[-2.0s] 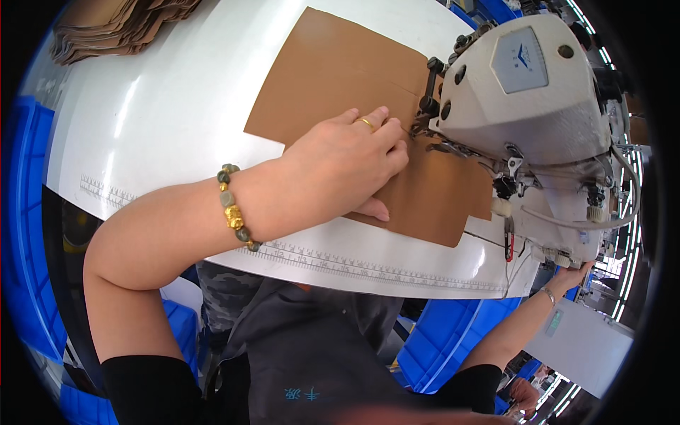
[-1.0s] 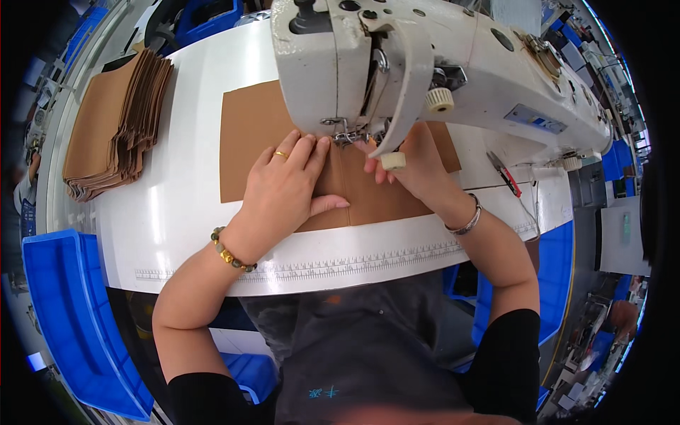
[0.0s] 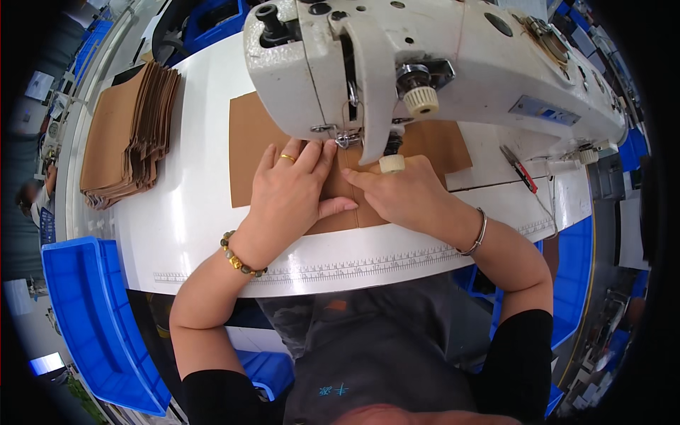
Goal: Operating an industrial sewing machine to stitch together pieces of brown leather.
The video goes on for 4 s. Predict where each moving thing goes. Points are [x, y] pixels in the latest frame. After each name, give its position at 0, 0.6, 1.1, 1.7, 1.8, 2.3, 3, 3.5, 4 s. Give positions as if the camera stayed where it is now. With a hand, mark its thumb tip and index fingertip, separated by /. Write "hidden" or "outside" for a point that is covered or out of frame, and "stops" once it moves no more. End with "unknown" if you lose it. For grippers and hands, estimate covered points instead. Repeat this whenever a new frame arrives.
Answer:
left hand: [349, 204]/[327, 143] [349, 199]/[325, 141] [350, 198]/[325, 142] [352, 212]/[335, 157] [352, 212]/[335, 157] [353, 210]/[337, 157] [352, 208]/[334, 153] [352, 207]/[334, 154] [347, 218]/[329, 165]
right hand: [368, 190]/[363, 184] [366, 186]/[362, 181] [365, 182]/[362, 178] [365, 185]/[364, 178] [365, 186]/[364, 178] [364, 184]/[357, 174] [364, 181]/[362, 176] [371, 179]/[369, 176] [389, 147]/[379, 152]

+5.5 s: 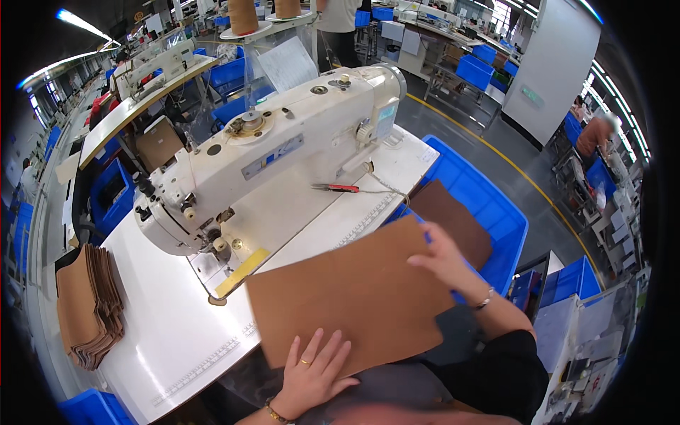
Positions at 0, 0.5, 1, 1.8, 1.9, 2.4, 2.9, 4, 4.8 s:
brown leather panel: [356, 297] [503, 189] [460, 205] hidden hidden hidden hidden hidden hidden
brown leather panel: [76, 303] [76, 303] [76, 303] [76, 303] [76, 303] [76, 303] [74, 303] [163, 322] [221, 277]
left hand: [345, 375]/[339, 345] [271, 337]/[241, 309] [273, 337]/[241, 311] [259, 332]/[232, 309] [214, 326]/[195, 309] [91, 297]/[90, 300] [93, 304]/[91, 300] [217, 339]/[211, 327] [260, 325]/[235, 295]
right hand: [411, 257]/[413, 225] [519, 144]/[527, 147] [505, 194]/[508, 200] [377, 199]/[381, 196] [322, 238]/[327, 234] [247, 313]/[261, 300] [244, 308]/[256, 297] [235, 304]/[216, 302] [292, 220]/[277, 219]

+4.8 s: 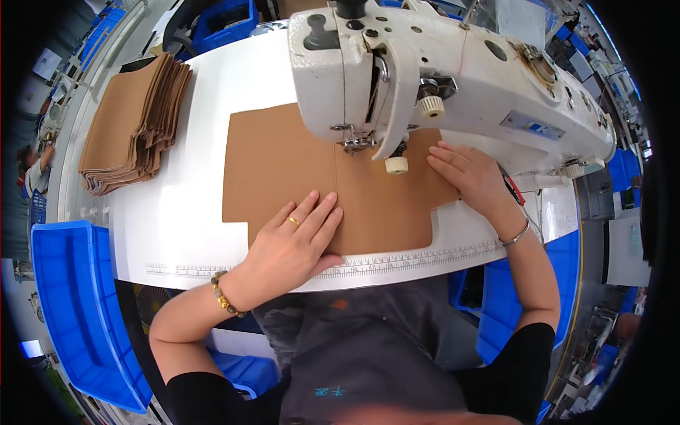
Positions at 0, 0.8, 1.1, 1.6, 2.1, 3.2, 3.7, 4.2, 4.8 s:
brown leather panel: [338, 183] [344, 163] [344, 164] [344, 163] [345, 162] [343, 163] [341, 162] stops
left hand: [337, 260]/[336, 210] [350, 236]/[347, 198] [340, 233]/[346, 198] [343, 239]/[349, 189] [340, 239]/[349, 191] [331, 182]/[332, 172] [334, 175]/[334, 164] [331, 174]/[335, 162] [324, 165]/[324, 161]
right hand: [446, 173]/[434, 159] [405, 167]/[409, 166] [391, 169]/[400, 172] [383, 173]/[387, 170] [375, 177]/[372, 163] [371, 173]/[384, 172] [361, 186]/[356, 177] [377, 168]/[379, 170] [371, 201]/[366, 172]

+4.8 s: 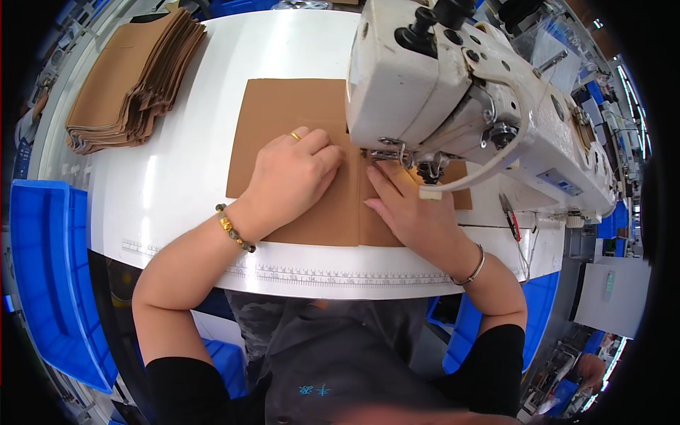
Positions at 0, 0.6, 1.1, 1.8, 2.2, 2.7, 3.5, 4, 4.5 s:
left hand: [333, 163]/[334, 159] [331, 186]/[352, 165] [358, 215]/[357, 162] [363, 209]/[360, 161] [362, 209]/[363, 160] unknown
right hand: [373, 208]/[375, 178] [369, 217]/[376, 165] [380, 211]/[387, 163] [621, 191]/[616, 188] [620, 204]/[614, 197] [617, 211]/[612, 199] [607, 214]/[603, 207] [407, 201]/[394, 187] [394, 169]/[377, 158]

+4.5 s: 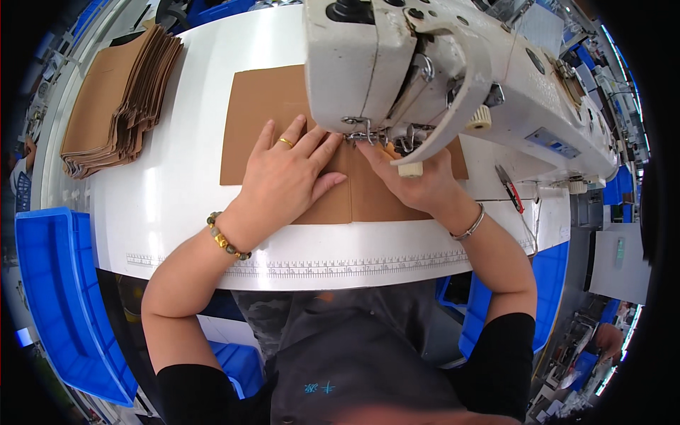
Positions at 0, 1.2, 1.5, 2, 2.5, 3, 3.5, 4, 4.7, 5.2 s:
left hand: [337, 175]/[330, 136] [332, 129]/[332, 119] [328, 132]/[328, 120] [334, 174]/[329, 129] [336, 173]/[327, 131] [331, 175]/[325, 134] [338, 204]/[340, 150] [339, 201]/[339, 153] [341, 199]/[343, 148] [339, 199]/[338, 149]
right hand: [383, 153]/[364, 143] [367, 148]/[366, 149] [368, 157]/[365, 155] [360, 183]/[347, 171] [358, 182]/[346, 170] [359, 183]/[347, 168] [370, 184]/[348, 169] [371, 186]/[347, 169] [365, 185]/[352, 167] [381, 168]/[368, 155]

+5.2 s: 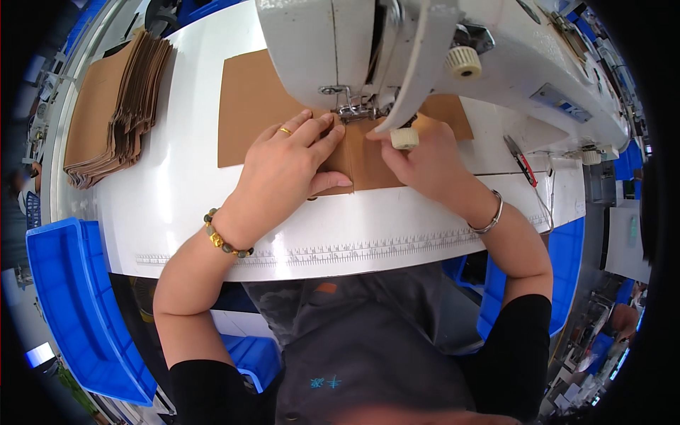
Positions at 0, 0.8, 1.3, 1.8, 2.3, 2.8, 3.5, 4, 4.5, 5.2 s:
brown leather panel: [345, 119] [332, 209] [398, 243] hidden [578, 271] [546, 272] stops
brown leather panel: [98, 104] [98, 104] [98, 104] [98, 104] [98, 104] [98, 104] [98, 104] [98, 98] [91, 104] [223, 186]
left hand: [341, 182]/[335, 129] [318, 302]/[321, 259] [349, 354]/[357, 313] [238, 208]/[229, 177] [231, 198]/[221, 172] [181, 198]/[168, 175] [124, 93]/[120, 102] [118, 97]/[115, 108] [101, 104]/[102, 108] [311, 241]/[302, 215]
right hand: [382, 146]/[367, 133] [476, 187]/[472, 191] [503, 271]/[500, 258] unknown

